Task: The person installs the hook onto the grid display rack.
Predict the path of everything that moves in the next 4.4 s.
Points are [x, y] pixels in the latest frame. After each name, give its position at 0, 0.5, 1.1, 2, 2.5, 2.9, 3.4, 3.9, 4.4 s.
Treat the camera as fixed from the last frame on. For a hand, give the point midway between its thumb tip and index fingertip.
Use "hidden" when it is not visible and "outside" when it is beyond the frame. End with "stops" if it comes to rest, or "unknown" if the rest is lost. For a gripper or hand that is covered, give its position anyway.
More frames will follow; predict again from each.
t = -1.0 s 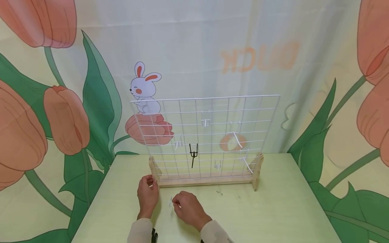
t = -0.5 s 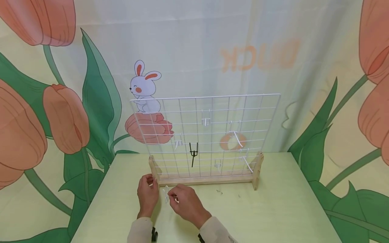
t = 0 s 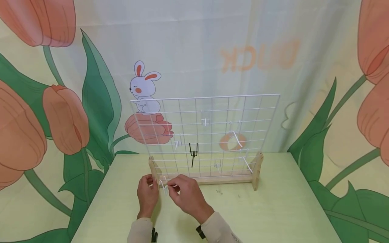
white wire hook: [163, 185] [166, 176] [171, 156] [166, 137] [161, 132] [161, 129] [160, 131] stops
right hand: [170, 181] [172, 171] [175, 154] [169, 137] [166, 132] [164, 129] [160, 130] [159, 135] [159, 139]

